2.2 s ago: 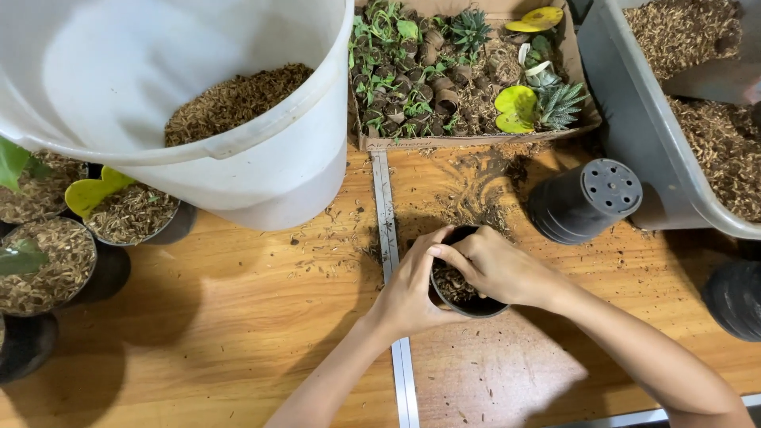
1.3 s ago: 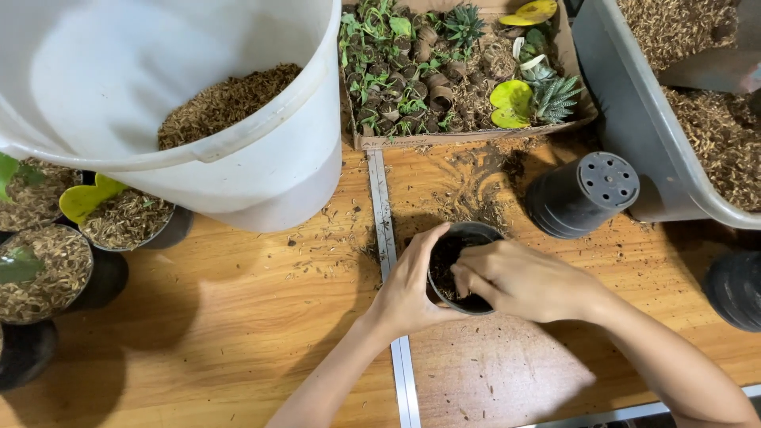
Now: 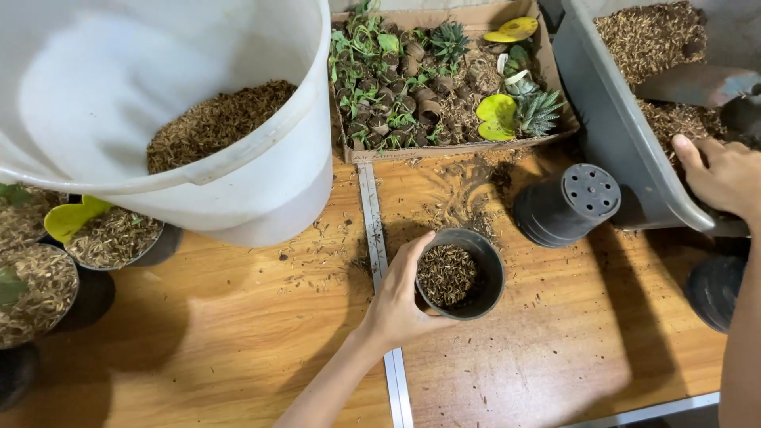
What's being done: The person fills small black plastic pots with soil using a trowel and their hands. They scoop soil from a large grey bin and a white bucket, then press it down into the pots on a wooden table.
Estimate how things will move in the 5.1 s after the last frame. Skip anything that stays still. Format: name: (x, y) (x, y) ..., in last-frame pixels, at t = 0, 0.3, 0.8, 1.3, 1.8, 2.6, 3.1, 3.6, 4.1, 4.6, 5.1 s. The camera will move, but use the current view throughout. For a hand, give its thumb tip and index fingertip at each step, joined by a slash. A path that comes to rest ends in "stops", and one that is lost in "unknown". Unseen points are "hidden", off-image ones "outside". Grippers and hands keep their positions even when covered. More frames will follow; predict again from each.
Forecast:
right hand: (677, 136)/(695, 152) (689, 128)/(708, 159) (719, 100)/(710, 145) (482, 222)/(505, 265) (418, 260)/(442, 291) (460, 342)/(431, 280) (435, 283)/(432, 272) (458, 252)/(464, 241) (469, 249)/(467, 245) (478, 264)/(448, 239) (496, 237)/(491, 221)

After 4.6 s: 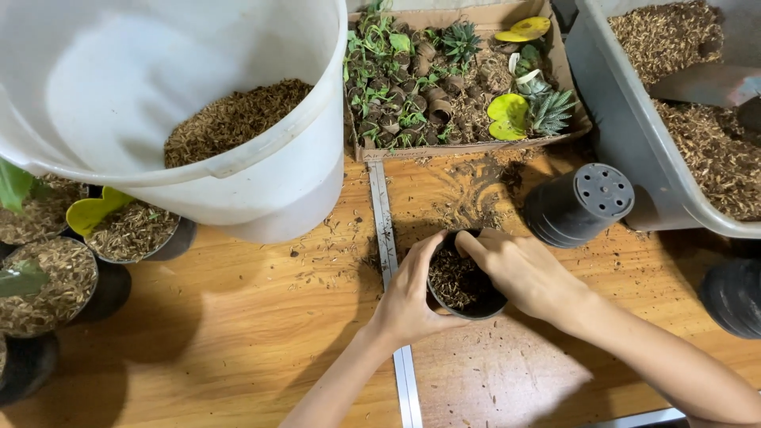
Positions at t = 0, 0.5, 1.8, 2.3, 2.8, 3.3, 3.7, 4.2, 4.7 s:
right hand: (492, 264)/(461, 239) (512, 236)/(506, 220) (702, 129)/(725, 163) (634, 125)/(634, 186) (460, 209)/(475, 251) (470, 254)/(455, 258) (472, 280)/(459, 287) (474, 285)/(463, 280) (469, 288)/(469, 287)

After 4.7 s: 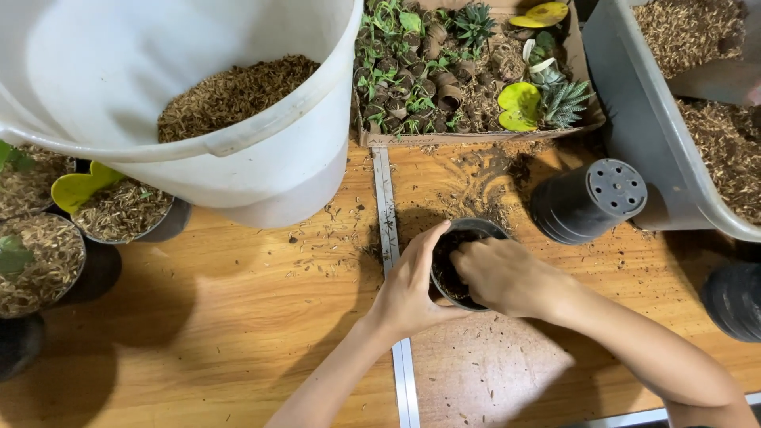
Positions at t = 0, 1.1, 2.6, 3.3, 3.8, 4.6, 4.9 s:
right hand: (474, 280)/(473, 280) (491, 261)/(487, 274) outside (731, 140)/(746, 174) outside/(754, 182) (444, 239)/(468, 275) (430, 241)/(457, 273)

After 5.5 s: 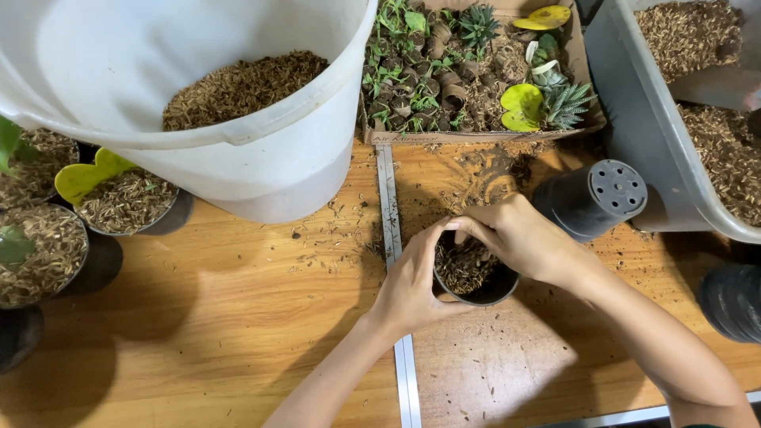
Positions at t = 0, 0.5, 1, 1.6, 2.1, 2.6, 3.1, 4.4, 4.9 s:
right hand: (450, 216)/(463, 236) (473, 334)/(453, 264) (464, 323)/(448, 247) (562, 153)/(545, 150) (729, 107)/(711, 107) (674, 105)/(675, 127) (703, 84)/(714, 146) (501, 173)/(500, 224) (489, 190)/(486, 248)

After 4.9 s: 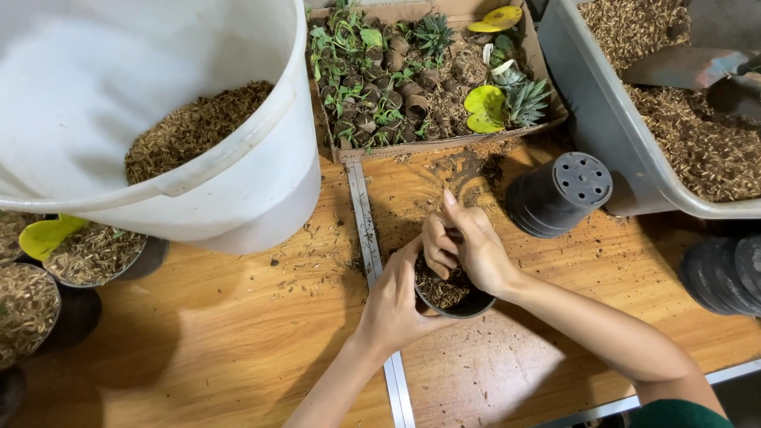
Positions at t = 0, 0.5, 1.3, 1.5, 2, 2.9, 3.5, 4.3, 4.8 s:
right hand: (446, 198)/(453, 255) (446, 329)/(445, 260) (501, 359)/(469, 302) (486, 353)/(446, 292) (705, 122)/(700, 109) (681, 115)/(697, 148) (627, 115)/(633, 167) (417, 257)/(448, 282) (454, 272)/(447, 261)

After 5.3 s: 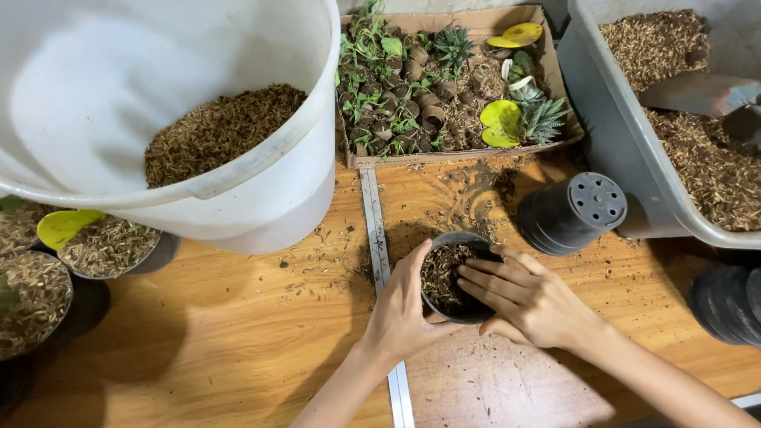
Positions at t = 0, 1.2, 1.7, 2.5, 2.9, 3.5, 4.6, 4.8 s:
right hand: (480, 335)/(464, 283) (681, 158)/(680, 157) (706, 138)/(713, 186) (470, 205)/(475, 251) (470, 205)/(478, 249) (458, 257)/(441, 279) (460, 309)/(465, 307) (468, 282)/(467, 270)

